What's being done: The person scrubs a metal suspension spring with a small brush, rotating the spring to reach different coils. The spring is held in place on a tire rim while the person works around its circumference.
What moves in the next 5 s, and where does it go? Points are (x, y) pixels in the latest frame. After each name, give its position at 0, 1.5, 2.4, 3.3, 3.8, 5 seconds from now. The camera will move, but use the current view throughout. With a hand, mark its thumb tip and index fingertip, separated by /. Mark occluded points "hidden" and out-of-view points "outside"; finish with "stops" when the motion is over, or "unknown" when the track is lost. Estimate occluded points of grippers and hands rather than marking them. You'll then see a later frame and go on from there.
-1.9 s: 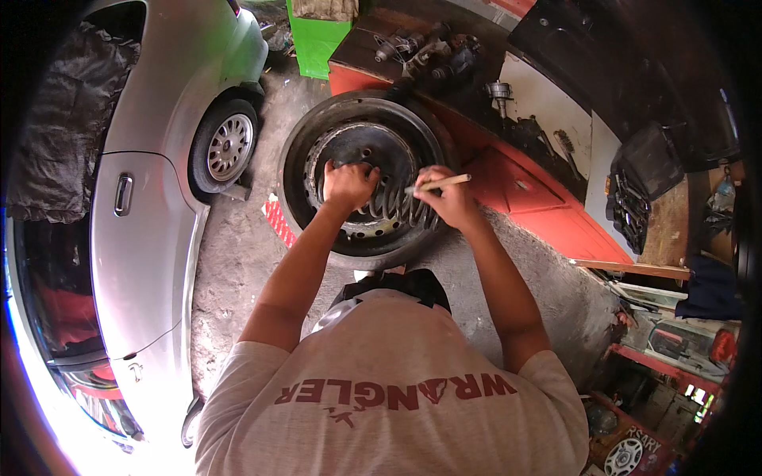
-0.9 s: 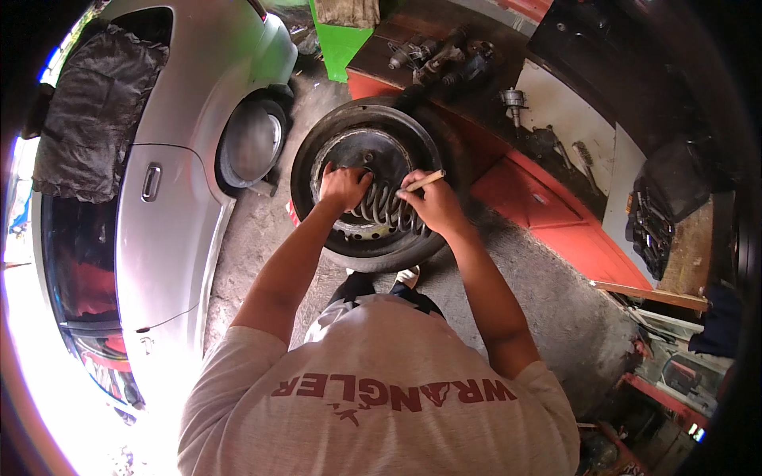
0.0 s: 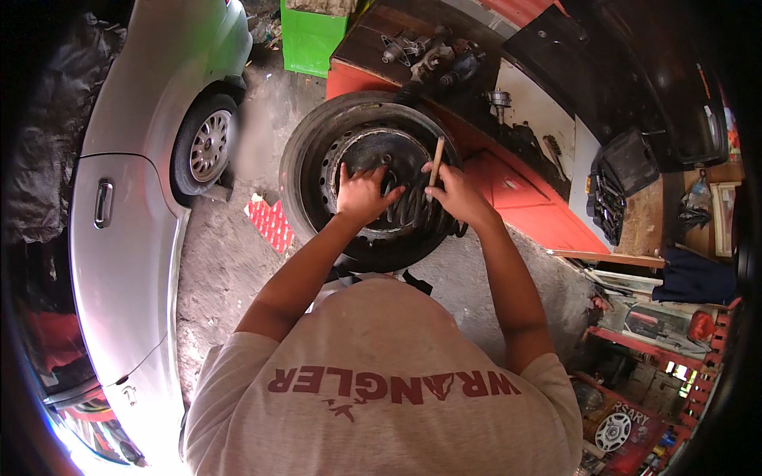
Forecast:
small wooden-handled brush: (436, 165) (436, 168) (437, 178) (445, 175) (454, 172) (451, 168)
right hand: (427, 190)/(429, 170) (429, 190)/(428, 170) (430, 196)/(430, 181) (431, 191)/(435, 183) (439, 184)/(443, 175) (433, 184)/(435, 178)

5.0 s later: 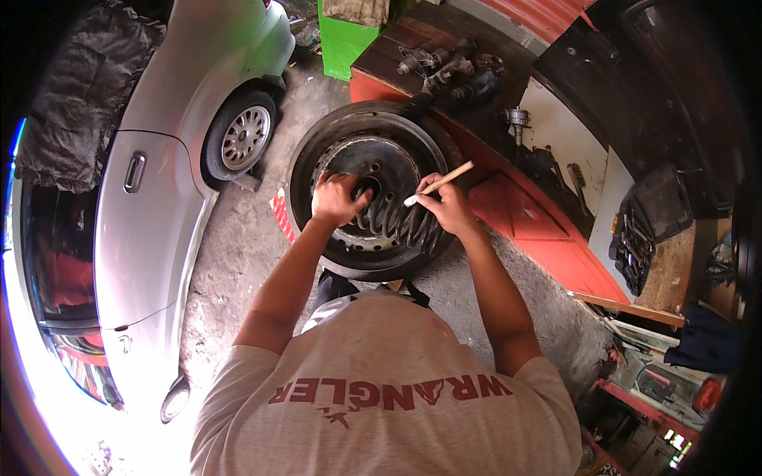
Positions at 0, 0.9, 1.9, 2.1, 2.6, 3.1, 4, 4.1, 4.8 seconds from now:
small wooden-handled brush: (439, 183) (435, 177) (432, 173) (424, 173) (439, 177) (439, 178) (436, 178) (437, 179) (479, 200)
left hand: (371, 193)/(359, 179) (366, 192)/(354, 178) (369, 191)/(355, 181) (369, 193)/(356, 179) (379, 191)/(364, 181) (376, 192)/(363, 180) (378, 197)/(362, 186) (378, 196)/(362, 186) (340, 181)/(330, 174)
right hand: (418, 198)/(422, 192) (419, 193)/(424, 186) (410, 188)/(414, 181) (410, 191)/(414, 184) (419, 193)/(423, 186) (422, 194)/(427, 187) (417, 196)/(420, 189) (418, 195)/(422, 188) (463, 193)/(466, 193)

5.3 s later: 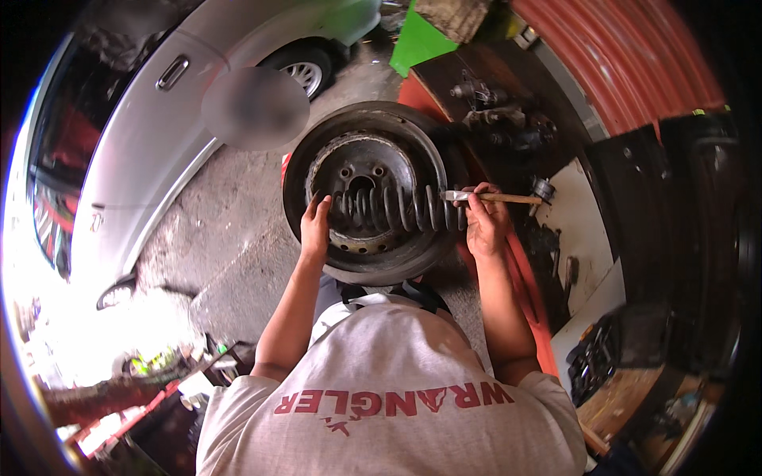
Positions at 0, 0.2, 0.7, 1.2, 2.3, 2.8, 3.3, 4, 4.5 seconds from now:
small wooden-handled brush: (489, 196) (486, 190) (493, 183) (489, 210) (490, 216) (466, 214) (466, 205) (486, 204) (475, 208)
left hand: (326, 196)/(328, 193) (321, 204)/(331, 209) (331, 204)/(338, 203) (326, 219)/(332, 215) (392, 198)/(383, 179) (396, 180)/(388, 178) (398, 176)/(388, 169) (393, 178)/(379, 167) (340, 204)/(316, 195)
right hand: (472, 196)/(477, 187) (468, 192)/(471, 185) (475, 181)/(478, 175) (473, 207)/(478, 201) (472, 211)/(477, 206) (440, 223)/(444, 214) (438, 211)/(442, 205) (464, 201)/(470, 195) (455, 202)/(463, 197)

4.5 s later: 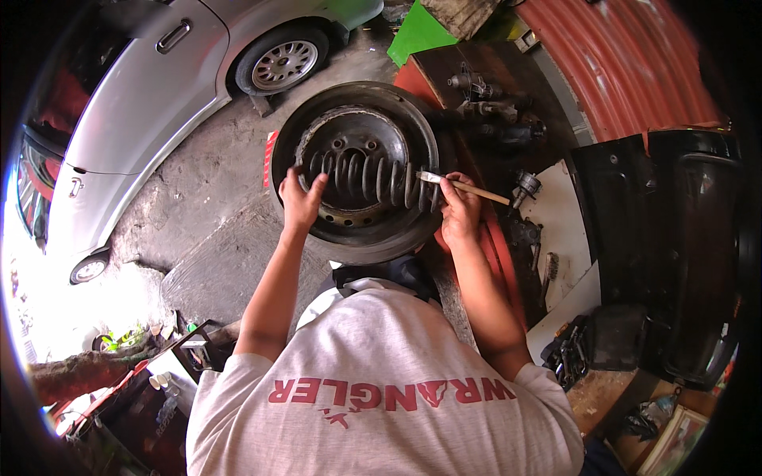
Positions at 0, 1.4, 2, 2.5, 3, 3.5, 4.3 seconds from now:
small wooden-handled brush: (462, 187) (439, 159) (420, 145) (428, 141) (431, 152) (440, 172) (453, 173)
left hand: (326, 175)/(301, 166) (374, 170)/(360, 145) stops
right hand: (442, 180)/(450, 176) (419, 173)/(422, 166) (410, 169)/(411, 160) (417, 166)/(421, 159) (414, 179)/(416, 168) (419, 187)/(420, 181) (430, 179)/(433, 173)

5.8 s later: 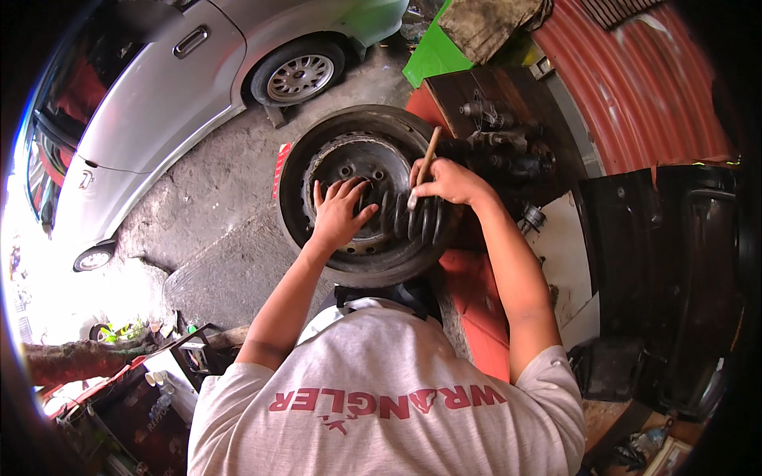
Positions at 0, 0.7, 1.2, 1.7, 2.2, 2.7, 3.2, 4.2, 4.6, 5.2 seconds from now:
small wooden-handled brush: (424, 168) (440, 165) (468, 167) (470, 198) (467, 219) (464, 225) (448, 224) (448, 226) (441, 229) (415, 192)
left hand: (375, 207)/(365, 181) (376, 209)/(366, 182) (363, 197)/(350, 172) (330, 174)/(327, 171) (320, 192)/(308, 182) (388, 189)/(384, 173) (375, 191)/(365, 170) stops
right hand: (415, 192)/(415, 184) (425, 190)/(428, 184) (442, 175)/(446, 172) (452, 190)/(456, 191) (445, 210)/(451, 207) (441, 219)/(444, 216) (424, 229)/(425, 224) (423, 233)/(423, 227) (421, 232)/(420, 226) (407, 207)/(409, 186)

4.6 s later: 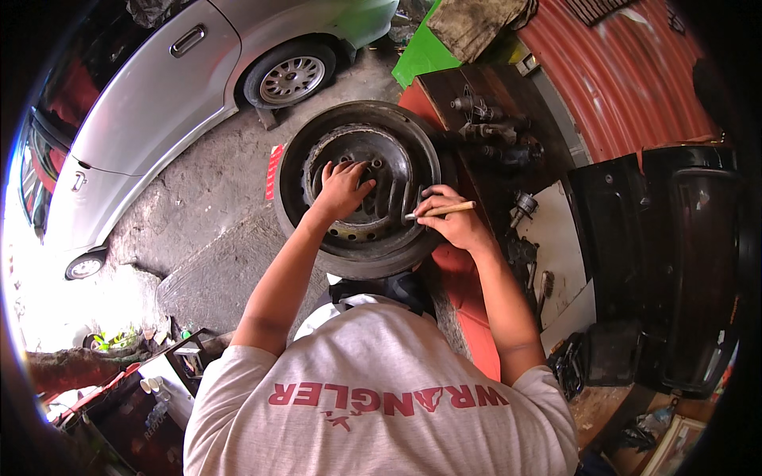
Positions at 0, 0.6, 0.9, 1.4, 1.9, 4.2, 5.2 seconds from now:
small wooden-handled brush: (441, 211) (415, 176) (405, 157) (393, 173) (452, 178) (441, 174) (451, 198)
left hand: (373, 183)/(365, 162) (376, 182)/(366, 160) (376, 180)/(367, 158) (374, 181)/(363, 160) (375, 186)/(370, 164) (362, 177)/(364, 144) (378, 190)/(378, 181)
right hand: (421, 215)/(420, 209) (407, 191)/(408, 170) (400, 181)/(400, 160) (394, 192)/(392, 172) (427, 184)/(431, 180) (418, 184)/(424, 179) (424, 203)/(427, 202)

